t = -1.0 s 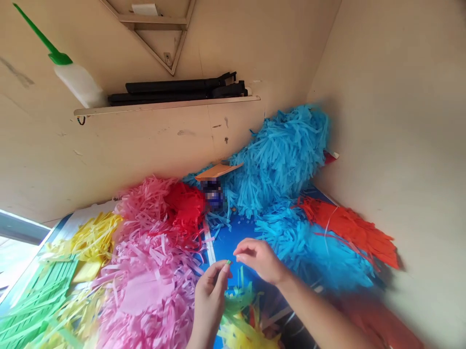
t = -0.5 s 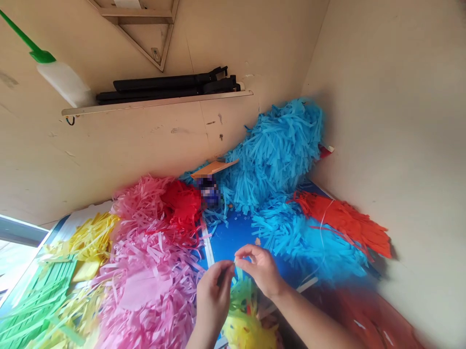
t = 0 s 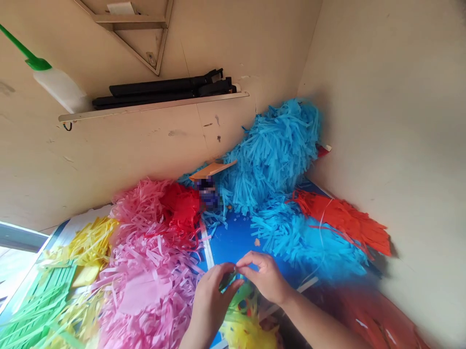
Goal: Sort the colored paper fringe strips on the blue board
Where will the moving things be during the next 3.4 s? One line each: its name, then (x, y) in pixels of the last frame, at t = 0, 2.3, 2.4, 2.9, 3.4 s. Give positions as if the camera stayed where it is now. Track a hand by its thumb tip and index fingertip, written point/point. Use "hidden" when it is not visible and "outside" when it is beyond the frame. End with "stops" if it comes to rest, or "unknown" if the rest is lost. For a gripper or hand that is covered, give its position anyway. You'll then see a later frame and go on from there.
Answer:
light green paper tassel: (237, 294) hidden (267, 307) (243, 319) (241, 307)
thin white ribbon: (322, 219) (279, 235) (269, 248) (268, 261) (248, 263)
right hand: (236, 268)/(235, 269) (281, 243)/(283, 249) (265, 259)/(265, 267) (317, 201)/(322, 208) (264, 267)/(260, 277)

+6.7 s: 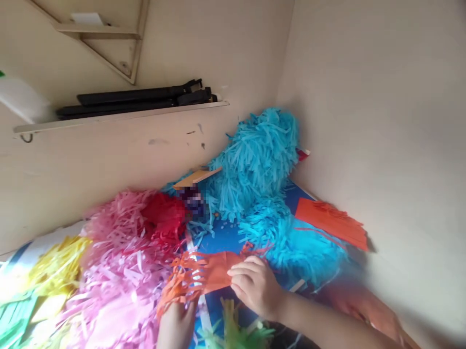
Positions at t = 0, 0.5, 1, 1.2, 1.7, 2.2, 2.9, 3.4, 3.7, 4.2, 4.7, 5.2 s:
orange fringed paper sheet: (213, 271) (221, 280) (226, 270) (228, 271) (223, 266) (222, 267) (223, 265) stops
left hand: (191, 290)/(194, 297) (209, 282)/(222, 267) (205, 291)/(219, 269) (221, 292)/(229, 270) (209, 279)/(215, 275) (209, 269)/(209, 277) (223, 276)/(228, 267) (234, 285)/(230, 266) (225, 279)/(226, 270) (211, 274)/(215, 276) (211, 268)/(211, 274) (213, 264)/(208, 274)
right hand: (233, 278)/(232, 283) (224, 313)/(213, 314) (258, 246)/(255, 239) (284, 230)/(279, 222) (237, 261)/(239, 265) (233, 256)/(237, 258) (234, 257)/(237, 258) (237, 270)/(238, 271) (238, 263)/(239, 270) (236, 266)/(234, 265) (234, 257)/(238, 257) (235, 256)/(241, 258)

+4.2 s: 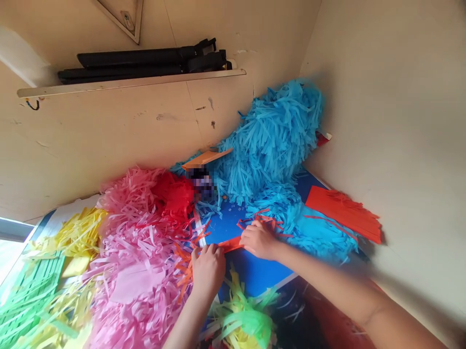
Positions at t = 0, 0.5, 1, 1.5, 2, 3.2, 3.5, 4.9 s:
left hand: (219, 251)/(222, 254) (218, 246)/(218, 252) (221, 242)/(215, 251) (226, 251)/(232, 243) (225, 251)/(230, 246) (220, 244)/(224, 244) (220, 245)/(223, 249) (218, 251)/(218, 257)
right hand: (242, 246)/(241, 246) (241, 238)/(245, 238) (241, 237)/(248, 240) (242, 235)/(243, 231) (241, 243)/(244, 244) (239, 238)/(240, 240) (239, 234)/(242, 240) (243, 240)/(247, 242)

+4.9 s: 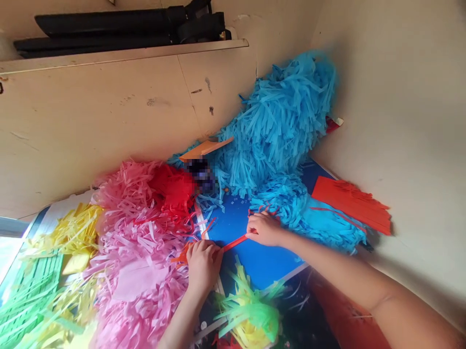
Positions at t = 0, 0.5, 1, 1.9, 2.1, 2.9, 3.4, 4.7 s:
left hand: (221, 247)/(221, 252) (219, 251)/(223, 252) (218, 260)/(227, 256) (221, 251)/(220, 258) (220, 250)/(220, 254) (230, 252)/(232, 256) (229, 249)/(232, 252) (229, 250)/(237, 247)
right hand: (247, 234)/(251, 235) (247, 234)/(250, 236) (254, 239)/(254, 243) (252, 237)/(257, 241) (251, 237)/(255, 238) (243, 243)/(246, 245) (239, 242)/(242, 246) (252, 233)/(253, 236)

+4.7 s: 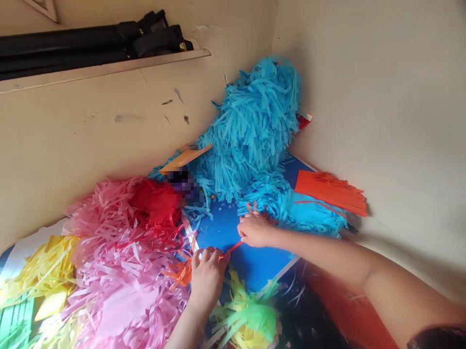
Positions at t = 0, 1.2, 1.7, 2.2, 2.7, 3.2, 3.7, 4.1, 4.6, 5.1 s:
orange fringed paper sheet: (231, 250) (239, 308) (239, 303) (223, 291) (224, 309) (206, 319) (214, 311) (219, 316) (222, 318) (220, 314)
left hand: (220, 260)/(229, 255) (213, 274)/(219, 275) (214, 271)/(220, 270) (223, 274)/(224, 271) (224, 280)/(223, 284) (196, 269)/(201, 267) (212, 265)/(215, 263) (218, 268)/(223, 266) (225, 271)/(224, 280) (226, 279)/(225, 281)
right hand: (242, 238)/(244, 241) (218, 279)/(220, 273) (216, 274)/(223, 267) (222, 266)/(230, 262) (225, 278)/(230, 279) (216, 213)/(216, 213) (218, 258)/(215, 246) (224, 261)/(221, 257) (225, 270)/(228, 267) (229, 269)/(233, 269)

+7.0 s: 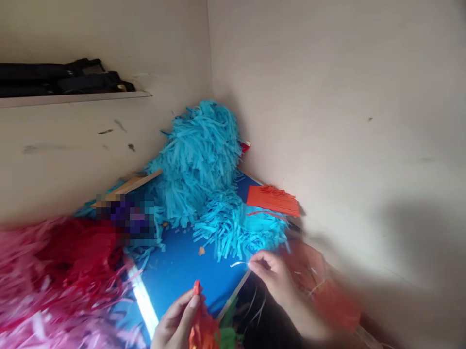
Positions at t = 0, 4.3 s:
thin white ribbon: (240, 264) (214, 267)
right hand: (252, 259)/(252, 267) (219, 270)/(220, 284)

